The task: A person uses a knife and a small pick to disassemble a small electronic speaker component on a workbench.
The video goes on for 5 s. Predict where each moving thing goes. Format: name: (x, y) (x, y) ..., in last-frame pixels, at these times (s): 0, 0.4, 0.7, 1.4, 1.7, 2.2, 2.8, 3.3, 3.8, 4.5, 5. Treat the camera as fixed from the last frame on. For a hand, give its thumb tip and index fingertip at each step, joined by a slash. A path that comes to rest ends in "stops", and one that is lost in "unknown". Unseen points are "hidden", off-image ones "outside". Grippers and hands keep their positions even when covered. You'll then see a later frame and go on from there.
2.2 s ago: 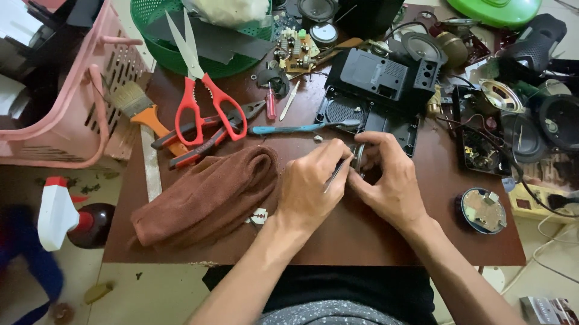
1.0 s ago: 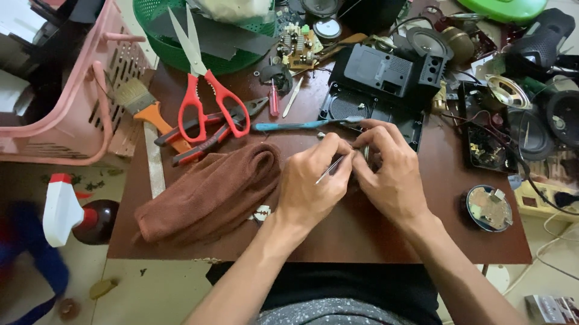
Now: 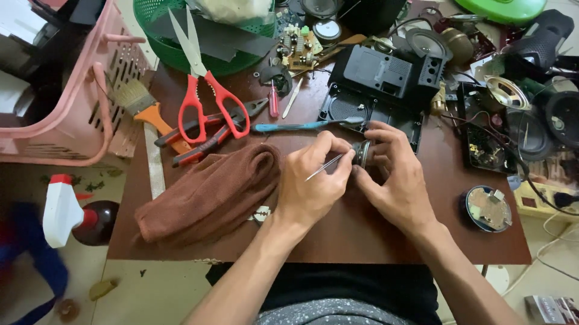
metal tweezers: (325, 166) (332, 174) (333, 175) (337, 179) (337, 179) (333, 178) (326, 172) (323, 167) stops
left hand: (349, 152)/(344, 155) (353, 159)/(349, 159) (352, 163)/(350, 160) (352, 160)/(350, 163) (347, 158)/(348, 164) (349, 159)/(345, 164) (347, 156)/(341, 162) stops
right hand: (357, 170)/(367, 134) (357, 175)/(367, 140) (356, 177)/(366, 143) (356, 177)/(365, 144) (354, 174)/(363, 146) (356, 165)/(356, 151) (355, 162)/(357, 152) (356, 153)/(361, 150) (371, 134)/(371, 139) (387, 137)/(374, 145) (379, 143)/(379, 140)

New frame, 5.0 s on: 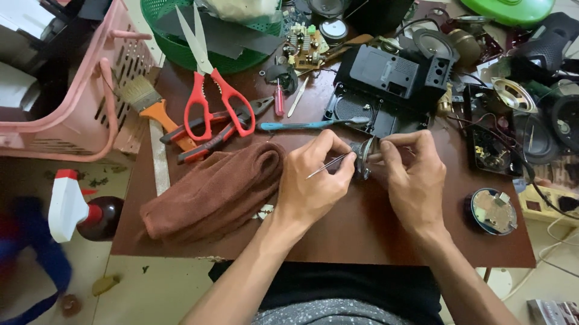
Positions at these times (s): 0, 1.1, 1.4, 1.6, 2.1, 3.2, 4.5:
right hand: (386, 144)/(386, 141) (363, 168)/(363, 129) (365, 170)/(363, 133) (365, 169)/(363, 133) (364, 170)/(364, 132) (363, 169)/(363, 133) (363, 168)/(368, 126)

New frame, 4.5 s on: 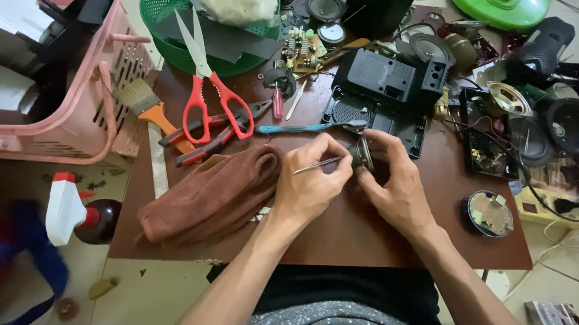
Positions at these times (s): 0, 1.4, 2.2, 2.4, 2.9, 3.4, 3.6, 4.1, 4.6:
metal tweezers: (319, 164) (328, 172) (338, 181) (341, 184) (334, 181) (342, 185) (337, 180) (331, 194) (330, 175)
left hand: (346, 160)/(346, 158) (353, 161)/(352, 163) (353, 164)/(352, 163) (353, 163)/(353, 165) (354, 164)/(352, 165) (353, 164)/(355, 166) (355, 160)/(355, 162) (342, 172)/(339, 173) (348, 165)/(345, 162)
right hand: (361, 171)/(365, 130) (362, 173)/(364, 130) (359, 177)/(366, 132) (358, 176)/(367, 133) (361, 175)/(370, 133) (355, 173)/(372, 134) (354, 174)/(373, 136) (349, 174)/(369, 129) (354, 177)/(370, 134)

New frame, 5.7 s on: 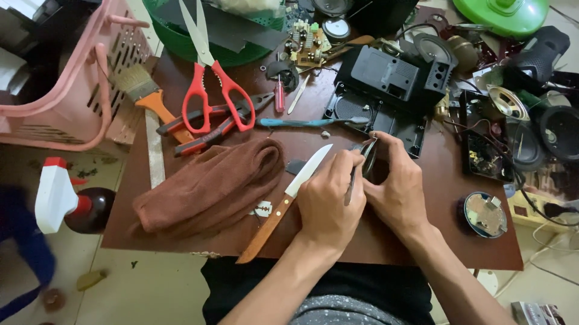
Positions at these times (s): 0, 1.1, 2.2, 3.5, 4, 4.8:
metal tweezers: (350, 184) (354, 191) (356, 195) (338, 171) (339, 159) (328, 149)
left hand: (361, 162)/(361, 160) (363, 162)/(364, 162) (366, 167)/(367, 165) (357, 156)/(355, 157) (354, 154)/(355, 154) (352, 156)/(354, 149)

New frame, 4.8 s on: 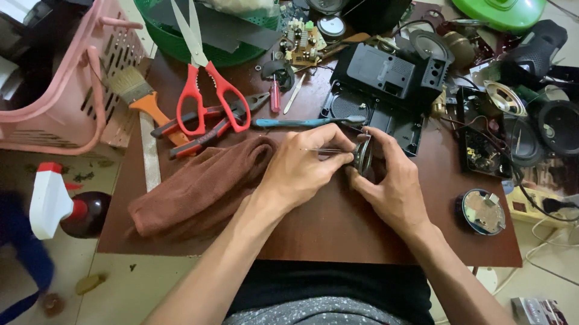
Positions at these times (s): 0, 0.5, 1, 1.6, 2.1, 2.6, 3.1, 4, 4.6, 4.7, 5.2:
metal tweezers: (326, 151) (330, 146) (328, 142) (334, 144) (328, 140) (335, 139) (326, 137) (332, 140) (329, 137) (331, 137) (331, 141)

